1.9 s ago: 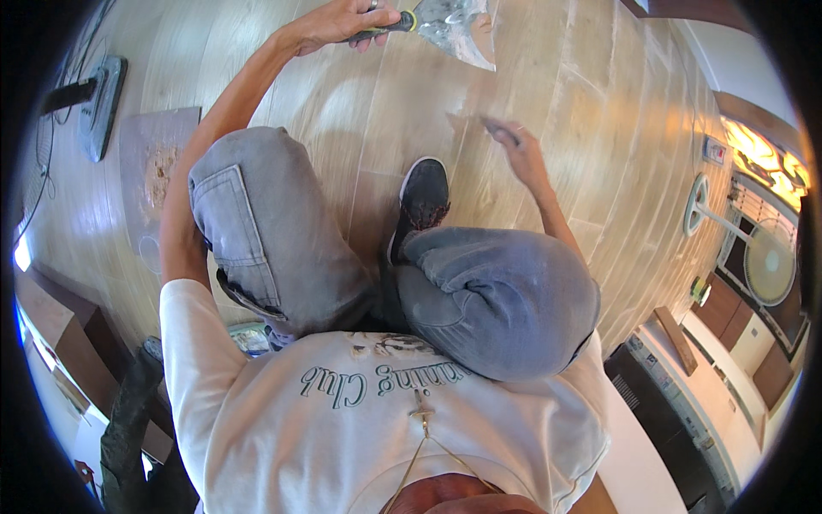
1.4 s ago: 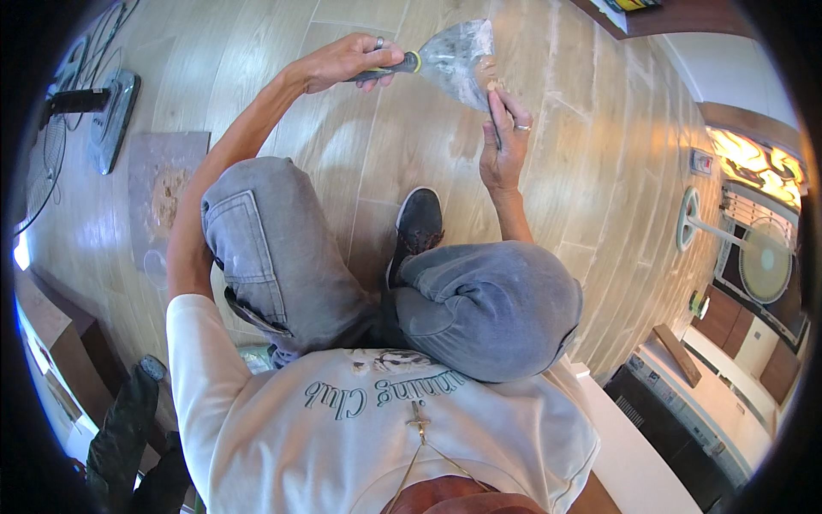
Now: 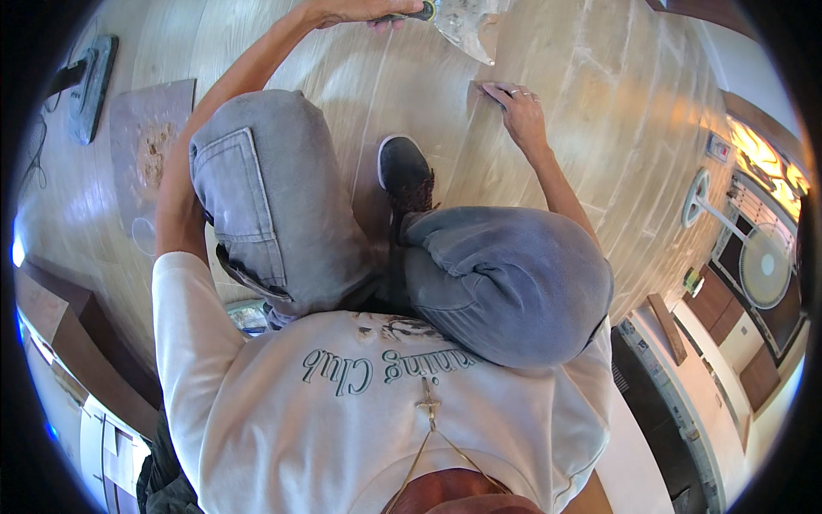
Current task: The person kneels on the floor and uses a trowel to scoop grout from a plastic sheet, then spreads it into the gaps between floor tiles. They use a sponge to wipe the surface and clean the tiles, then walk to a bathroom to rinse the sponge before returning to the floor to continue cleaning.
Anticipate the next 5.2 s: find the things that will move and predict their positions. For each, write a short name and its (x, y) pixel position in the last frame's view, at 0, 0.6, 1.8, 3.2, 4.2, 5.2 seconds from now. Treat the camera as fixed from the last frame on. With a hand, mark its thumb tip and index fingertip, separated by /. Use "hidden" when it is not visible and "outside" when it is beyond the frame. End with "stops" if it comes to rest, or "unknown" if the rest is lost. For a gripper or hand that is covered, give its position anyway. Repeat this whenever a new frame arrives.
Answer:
wide putty knife with black and yellow handle: (447, 13) (447, 11) (458, 15) (496, 75) (474, 57) (434, 80)
small dark flat grout scraper: (493, 94) (488, 134) (479, 148) (542, 185) hidden (483, 144)
left hand: (422, 9)/(396, 22) (423, 5)/(406, 20) outside/(413, 16) (470, 67)/(467, 80) (445, 52)/(427, 63) (420, 80)/(411, 80)
right hand: (506, 106)/(487, 90) (498, 139)/(477, 126) (489, 147)/(471, 136) (540, 208)/(549, 177) (749, 451)/(751, 445) (497, 153)/(477, 135)

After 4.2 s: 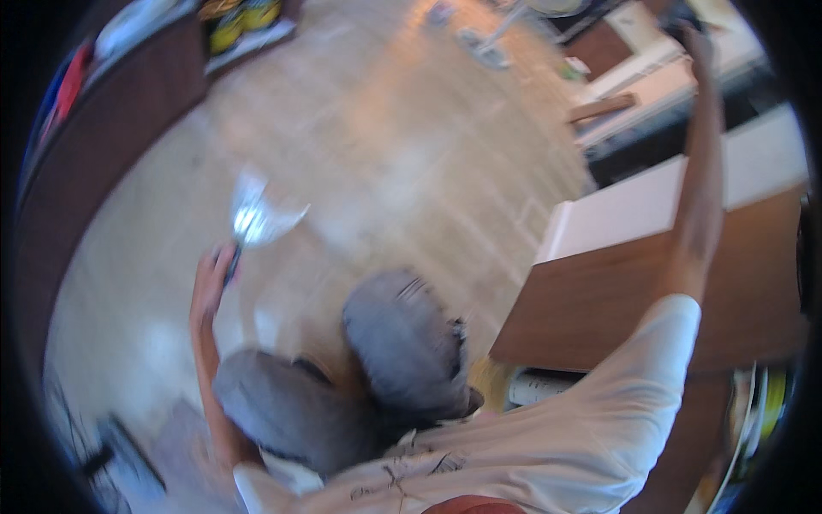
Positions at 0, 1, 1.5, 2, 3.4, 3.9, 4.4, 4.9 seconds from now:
wide putty knife with black and yellow handle: (245, 231) (262, 260) (251, 269) (253, 268) (251, 278) (277, 280) (286, 284) (272, 281)
small dark flat grout scraper: (681, 22) (326, 248) (319, 241) (334, 259) (338, 269) (324, 252) (326, 244) (346, 271)
left hand: (233, 247)/(239, 260) (256, 269)/(257, 275) (243, 281)/(248, 288) (244, 282)/(250, 287) (241, 292)/(248, 301) (263, 290)/(272, 301) (274, 293)/(280, 299) (263, 292)/(266, 296)
right hand: (672, 22)/(668, 21) (337, 241)/(318, 250) (332, 238)/(314, 246) (346, 256)/(330, 263) (348, 262)/(330, 270) (328, 260)/(309, 253) (343, 238)/(318, 243) (358, 264)/(337, 274)

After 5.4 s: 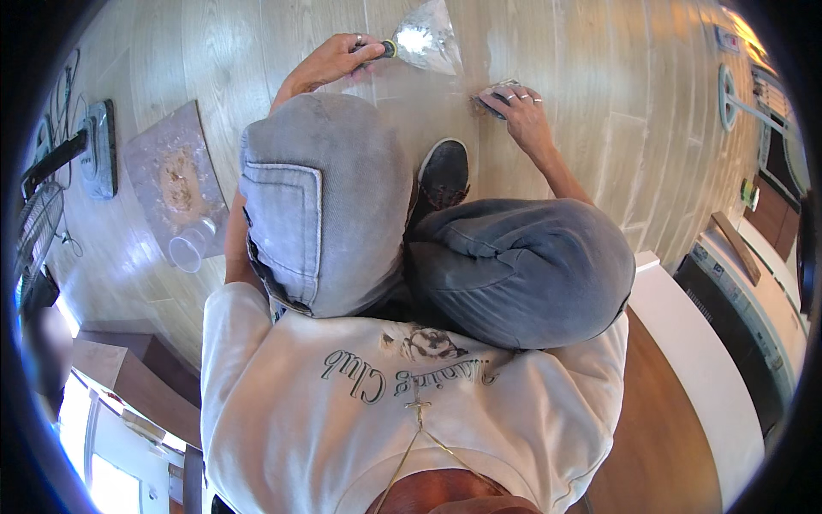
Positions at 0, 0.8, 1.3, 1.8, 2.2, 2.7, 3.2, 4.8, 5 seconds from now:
wide putty knife with black and yellow handle: (403, 45) (390, 33) (425, 31) (413, 32) (435, 38) (421, 39) (424, 43) (442, 64) (437, 54)
small dark flat grout scraper: (496, 100) (502, 123) (495, 104) (494, 106) (490, 136) (485, 115) (538, 112) (491, 147) (497, 168)
left hand: (381, 47)/(380, 55) (359, 21)/(355, 35) (395, 14)/(390, 29) (387, 18)/(385, 33) (405, 24)/(402, 39) (393, 25)/(387, 42) (393, 37)/(387, 53) (424, 62)/(411, 72) (418, 51)/(408, 64)
right hand: (511, 111)/(484, 96) (514, 133)/(491, 121) (507, 115)/(486, 99) (511, 116)/(490, 100) (500, 147)/(480, 129) (501, 125)/(477, 109) (529, 122)/(520, 98) (504, 159)/(481, 146) (506, 178)/(484, 163)

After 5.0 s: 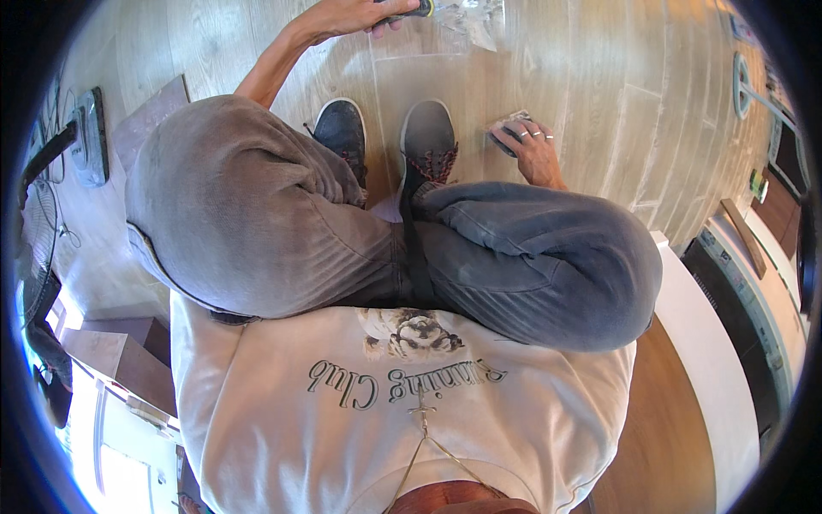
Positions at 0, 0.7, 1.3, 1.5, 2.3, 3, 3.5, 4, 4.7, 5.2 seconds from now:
wide putty knife with black and yellow handle: (441, 8) outside (428, 4) (418, 4) (592, 19) (602, 149) (567, 165) (545, 154) (519, 93) (523, 127)
small dark flat grout scraper: (507, 132) (498, 128) (519, 29) (515, 27) (553, 216) (425, 275) (425, 289) (450, 242) (455, 262) (509, 256)
left hand: (419, 3)/(408, 19) outside/(394, 5) outside/(398, 20) outside/(389, 17) outside/(568, 0) (608, 135)/(593, 133) (577, 152)/(562, 144) (552, 136)/(539, 129) (518, 77)/(504, 76) (521, 115)/(507, 112)
right hand: (517, 143)/(493, 126) (510, 137)/(488, 123) (519, 47)/(511, 18) (515, 44)/(504, 20) (562, 223)/(559, 212) (432, 287)/(432, 282) (435, 304)/(431, 298) (466, 251)/(461, 246) (466, 257)/(465, 255) (492, 264)/(505, 260)

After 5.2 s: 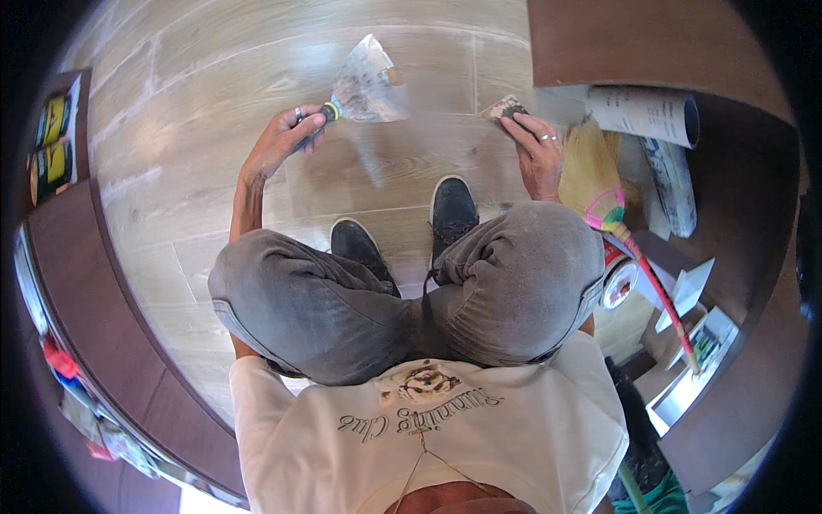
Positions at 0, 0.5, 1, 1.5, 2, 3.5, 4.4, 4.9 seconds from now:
wide putty knife with black and yellow handle: (343, 104) (255, 148) (302, 153) (280, 164) (278, 162) (277, 158) (305, 140) (311, 145)
small dark flat grout scraper: (510, 114) (341, 69) (334, 99) (392, 89) (401, 88) (376, 94) (366, 105) (432, 80)
left hand: (323, 114)/(330, 119) (247, 166)/(255, 170) (296, 169)/(302, 170) (275, 179)/(280, 178) (273, 179)/(280, 180) (270, 177)/(280, 182) (285, 161)/(301, 167) (295, 164)/(306, 167)
right hand: (517, 136)/(513, 120) (368, 64)/(343, 64) (353, 90)/(334, 107) (411, 88)/(393, 104) (417, 86)/(399, 104) (394, 90)/(377, 106) (393, 118)/(352, 124) (453, 82)/(414, 83)

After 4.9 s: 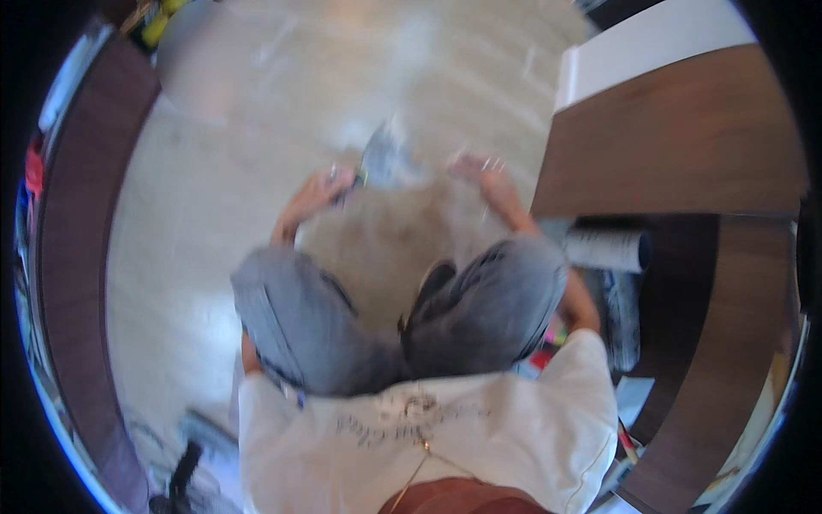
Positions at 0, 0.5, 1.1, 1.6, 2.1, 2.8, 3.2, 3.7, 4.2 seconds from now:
wide putty knife with black and yellow handle: (367, 172) (382, 188) (366, 183) (363, 174) (368, 172) (368, 180) (372, 183) stops
small dark flat grout scraper: (465, 167) (443, 200) (454, 201) (459, 192) (454, 199) (473, 201) (486, 200) (491, 205) (481, 208)
left hand: (351, 178)/(352, 189) (370, 195)/(369, 198) (358, 189)/(355, 192) (350, 182)/(349, 184) (354, 180)/(356, 183) (358, 188)/(356, 192) stops
right hand: (477, 174)/(452, 164) (449, 201)/(446, 191) (460, 200)/(460, 194) (460, 187)/(459, 181) (458, 193)/(458, 185) (477, 199)/(478, 192) (489, 201)/(487, 195) (498, 205)/(494, 197) (491, 204)/(488, 197)

